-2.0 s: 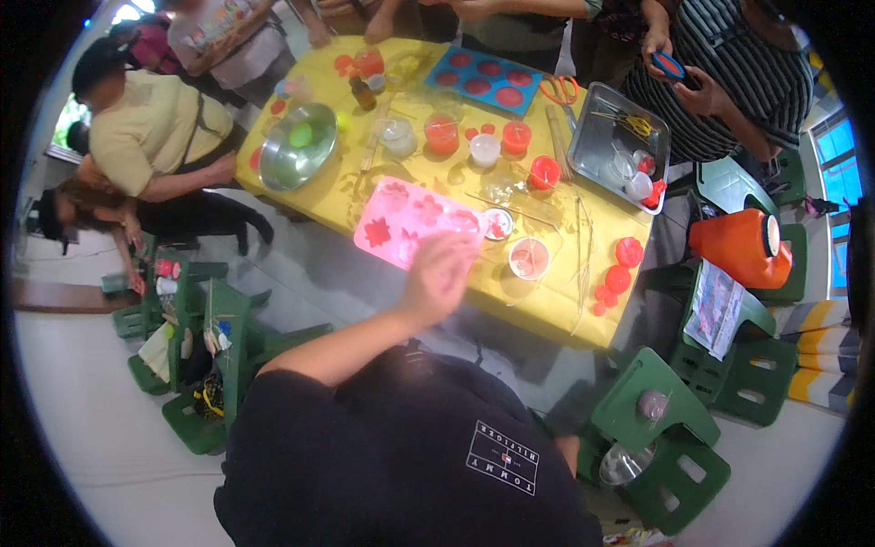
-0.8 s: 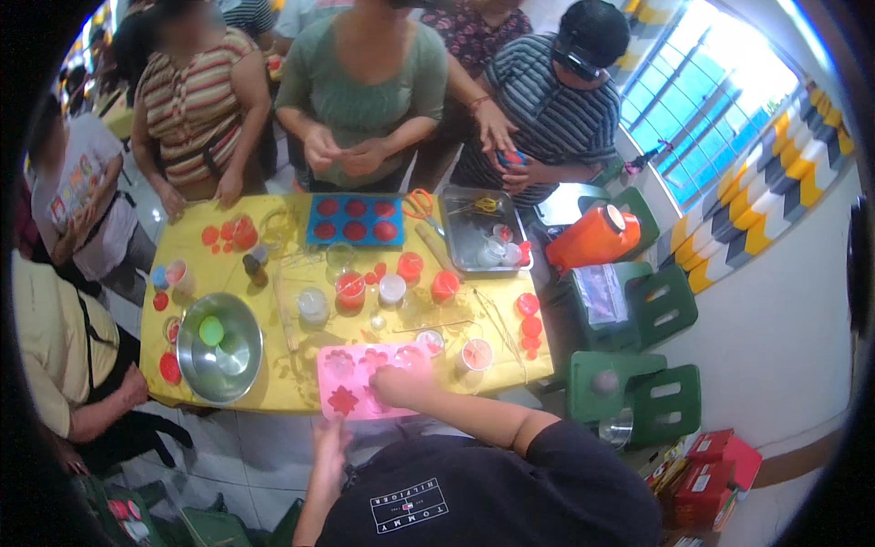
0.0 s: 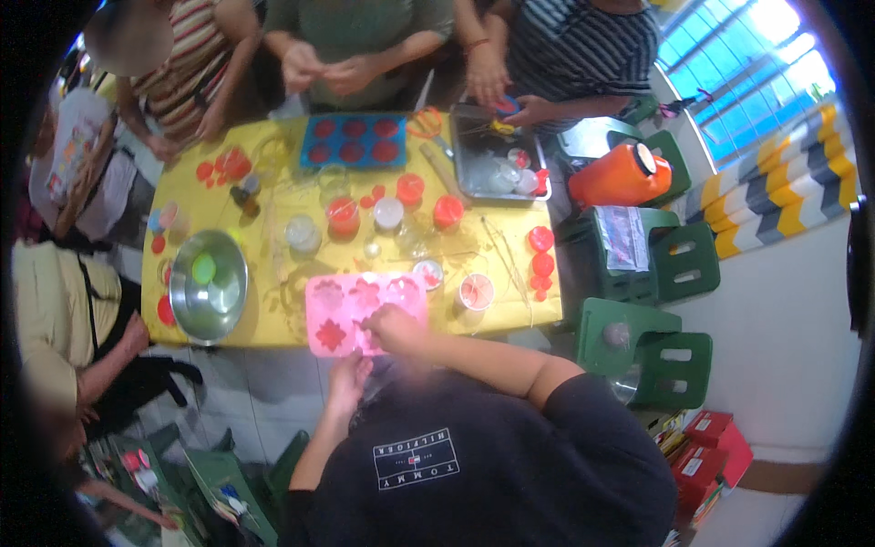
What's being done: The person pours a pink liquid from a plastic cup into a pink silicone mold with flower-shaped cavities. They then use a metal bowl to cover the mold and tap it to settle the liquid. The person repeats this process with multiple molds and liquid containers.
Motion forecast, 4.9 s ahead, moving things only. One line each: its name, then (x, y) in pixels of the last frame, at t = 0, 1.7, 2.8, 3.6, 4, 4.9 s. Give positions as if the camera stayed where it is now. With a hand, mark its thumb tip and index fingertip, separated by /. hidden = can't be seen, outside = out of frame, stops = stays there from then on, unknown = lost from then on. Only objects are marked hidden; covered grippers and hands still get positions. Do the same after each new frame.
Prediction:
right hand: (379, 333)/(368, 328) (372, 340)/(362, 325) (372, 345)/(368, 337) (403, 277)/(400, 274) (430, 264)/(432, 263) (376, 315)/(375, 317)

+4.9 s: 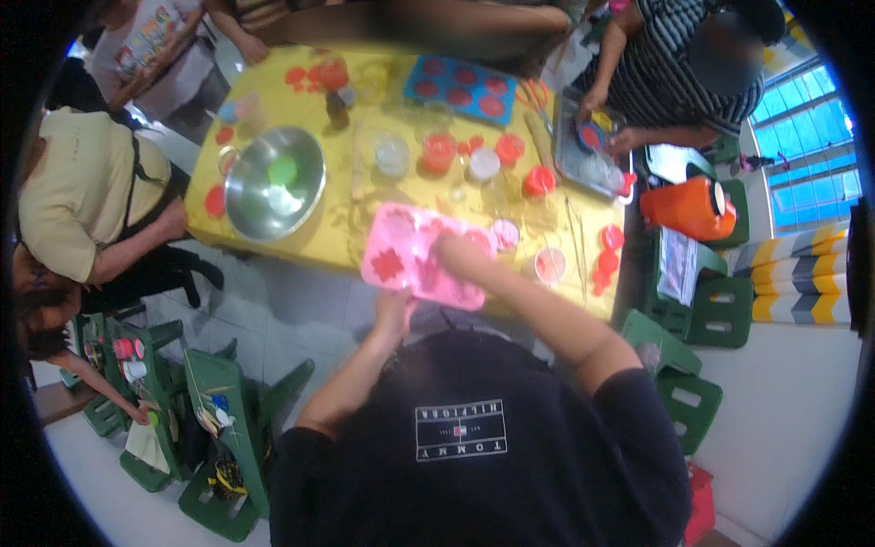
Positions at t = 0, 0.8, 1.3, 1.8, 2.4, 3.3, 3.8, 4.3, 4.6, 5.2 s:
right hand: (440, 258)/(438, 260) (422, 293)/(425, 281) (425, 291)/(425, 282) (423, 291)/(423, 283) (421, 293)/(427, 283) (427, 284)/(428, 277) (428, 287)/(430, 279) (429, 285)/(430, 277) (429, 275)/(429, 267) (440, 266)/(439, 259)

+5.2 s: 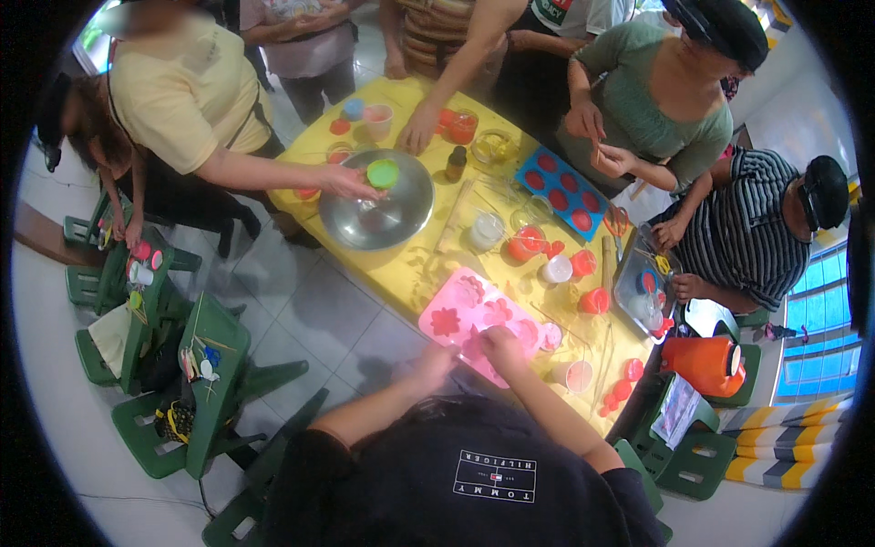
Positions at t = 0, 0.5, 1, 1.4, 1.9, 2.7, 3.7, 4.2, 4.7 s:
right hand: (483, 341)/(484, 335) (560, 300)/(561, 299) (567, 311)/(567, 312) (565, 312)/(564, 315) (560, 325)/(559, 324) (468, 349)/(470, 344) (466, 348)/(468, 344) (552, 314)/(550, 313) (555, 333)/(556, 330)

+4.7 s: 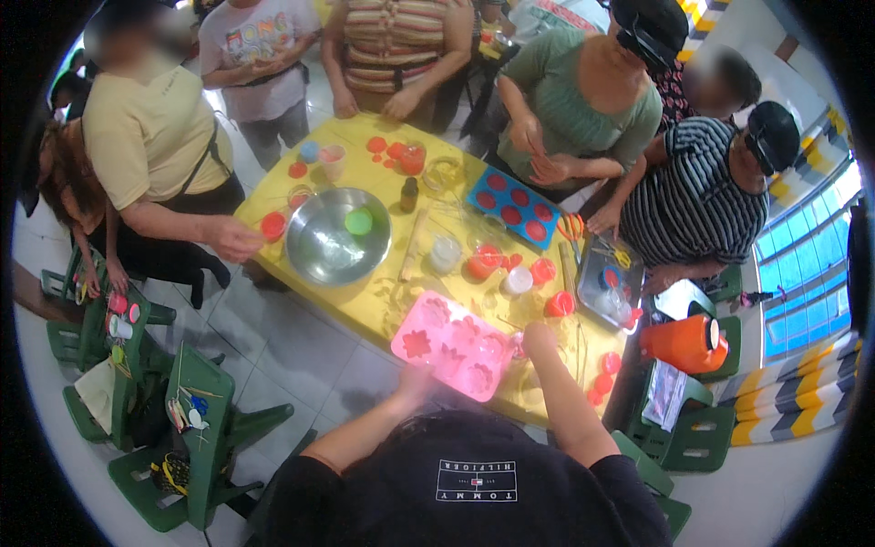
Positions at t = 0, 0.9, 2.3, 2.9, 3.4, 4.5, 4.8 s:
right hand: (527, 340)/(528, 338) (450, 366)/(448, 360) (441, 375)/(443, 371) (441, 374)/(443, 371) (438, 373)/(442, 365) (530, 332)/(527, 332) (527, 342)/(526, 340)

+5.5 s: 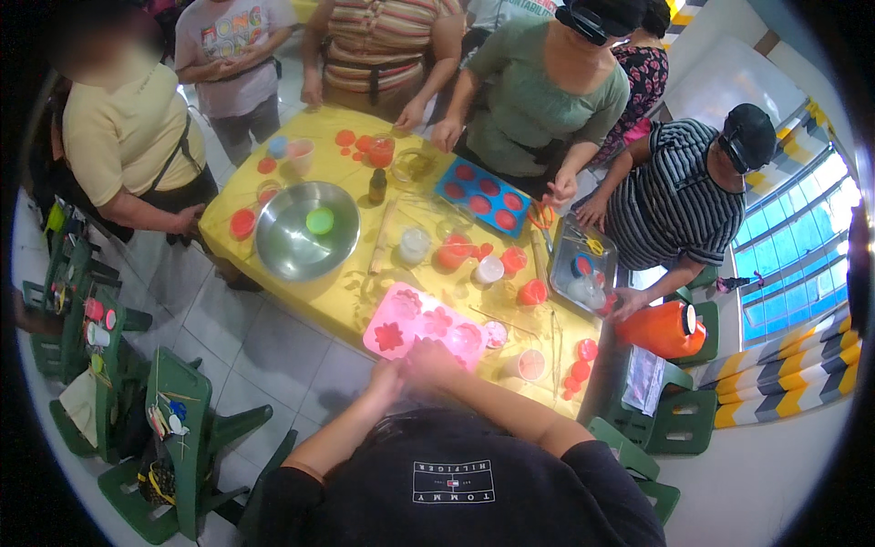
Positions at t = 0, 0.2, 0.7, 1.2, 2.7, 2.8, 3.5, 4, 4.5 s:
left hand: (403, 360)/(402, 353) (404, 360)/(405, 355) (405, 359)/(405, 353) (404, 363)/(405, 356) (402, 358)/(405, 354) (401, 358)/(404, 354) (413, 371)/(409, 366) (387, 176)/(363, 170) (428, 294)/(431, 287)

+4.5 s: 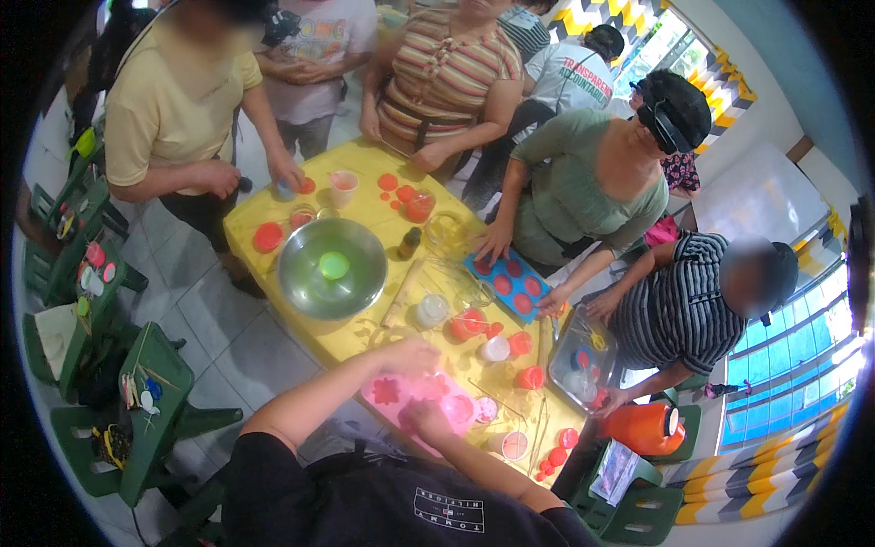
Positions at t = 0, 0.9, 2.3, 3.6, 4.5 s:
left hand: (436, 361)/(439, 354) (397, 405)/(399, 403) (407, 407)/(406, 404) (398, 414)/(400, 410) (401, 414)/(402, 410)
right hand: (412, 420)/(410, 414) (480, 396)/(481, 395) (497, 409)/(498, 409) stops

